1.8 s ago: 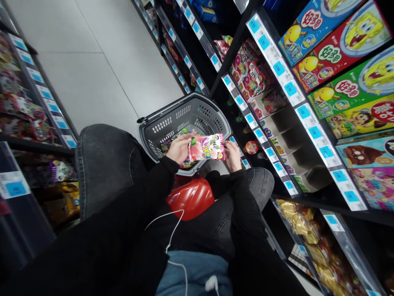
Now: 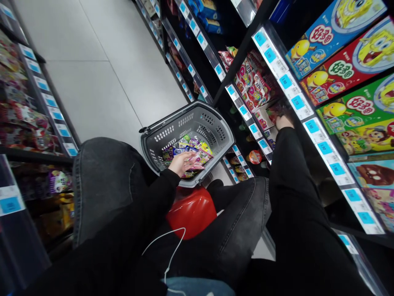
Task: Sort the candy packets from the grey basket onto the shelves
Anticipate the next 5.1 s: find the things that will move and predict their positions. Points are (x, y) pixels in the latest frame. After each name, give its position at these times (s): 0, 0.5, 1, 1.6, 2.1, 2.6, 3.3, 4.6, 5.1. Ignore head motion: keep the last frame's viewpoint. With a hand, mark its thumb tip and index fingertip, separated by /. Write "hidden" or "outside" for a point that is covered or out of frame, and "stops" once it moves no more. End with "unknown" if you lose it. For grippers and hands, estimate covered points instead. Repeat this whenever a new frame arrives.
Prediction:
left hand: (193, 155)/(195, 154) (194, 155)/(195, 154) (194, 155)/(196, 154) (199, 153)/(213, 156) (204, 159)/(205, 147) (204, 163)/(202, 156) (201, 160)/(200, 159) (203, 160)/(199, 150) (200, 153)/(198, 152)

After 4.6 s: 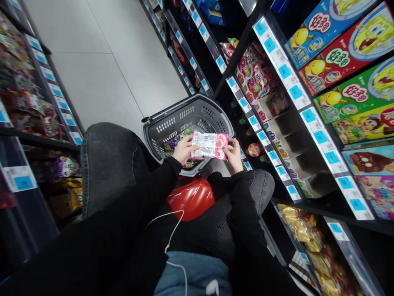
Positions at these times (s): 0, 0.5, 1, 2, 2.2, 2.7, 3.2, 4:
pink candy packet: (209, 146) (208, 147) (208, 150) (194, 150) (192, 148) (193, 148) (193, 148) hidden
left hand: (201, 147)/(198, 138) (198, 140)/(196, 139) (198, 141)/(201, 139) (188, 142)/(187, 139) (191, 142)/(190, 140) (196, 144)/(196, 143) (197, 144)/(196, 144) (203, 149)/(208, 138)
right hand: (222, 148)/(227, 141) (221, 149)/(223, 148) (223, 148)/(221, 151) (205, 149)/(202, 147) (202, 142)/(202, 144) (251, 114)/(251, 110) (273, 101)/(276, 106) (227, 144)/(225, 144)

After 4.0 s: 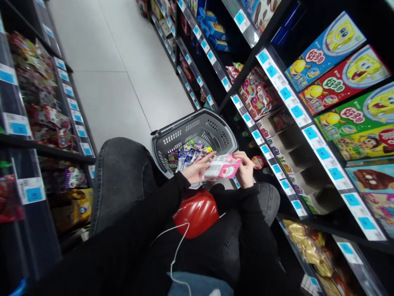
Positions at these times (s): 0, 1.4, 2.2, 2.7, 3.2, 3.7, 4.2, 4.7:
pink candy packet: (222, 167) (215, 163) (216, 162) (215, 166) (216, 162) (214, 162) (220, 162) (216, 161)
left hand: (211, 163)/(216, 152) (210, 165)/(206, 160) (208, 161)/(207, 161) (211, 167)/(209, 161) (209, 162)/(207, 160) (210, 163)/(203, 151) (212, 164)/(214, 157) (204, 149)/(206, 153)
right hand: (234, 159)/(232, 159) (221, 165)/(220, 162) (223, 161)/(221, 163) (219, 166)/(217, 164) (218, 162)/(222, 166) (217, 163)/(223, 155) (226, 160)/(227, 158) (227, 155)/(226, 156)

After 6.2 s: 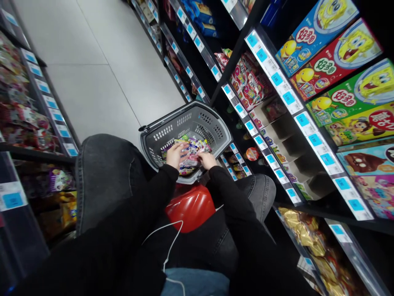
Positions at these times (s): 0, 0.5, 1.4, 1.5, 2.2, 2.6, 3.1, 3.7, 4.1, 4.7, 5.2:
pink candy packet: hidden hidden hidden (267, 113) (209, 150) (210, 149) (208, 160) (208, 157) (208, 156) stops
left hand: (184, 146)/(186, 144) (189, 148)/(191, 147) (194, 150)/(194, 150) (195, 150)/(195, 151) (200, 152)/(205, 152) (197, 149)/(203, 149) (199, 153)/(203, 152) (203, 158)/(201, 150) (204, 159)/(206, 149) (202, 158)/(200, 156) (199, 155)/(199, 155)
right hand: (199, 158)/(198, 158) (257, 120)/(256, 115) unknown

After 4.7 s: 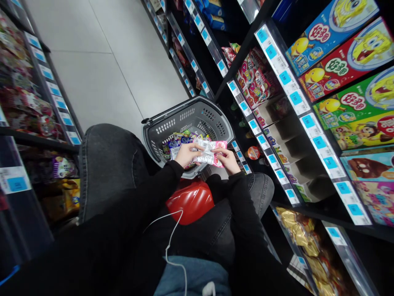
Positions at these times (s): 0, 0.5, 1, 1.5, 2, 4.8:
left hand: (204, 154)/(203, 151) (202, 151)/(202, 150) (203, 151)/(198, 140) (199, 149)/(203, 141) (201, 147)/(203, 140) (205, 150)/(211, 153)
right hand: (216, 156)/(212, 152) (217, 150)/(214, 153) (216, 151)/(222, 142) (223, 147)/(220, 147) (219, 150)/(219, 146) unknown

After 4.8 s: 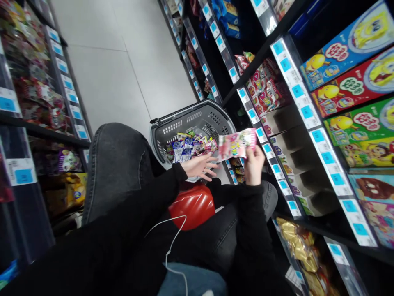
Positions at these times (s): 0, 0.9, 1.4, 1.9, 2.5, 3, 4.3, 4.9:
left hand: (213, 156)/(218, 159) (203, 143)/(217, 159) (209, 163)/(213, 149) (212, 159)/(210, 148) (211, 159)/(205, 153) (208, 156)/(207, 154) (208, 153)/(209, 147) (205, 155)/(209, 151)

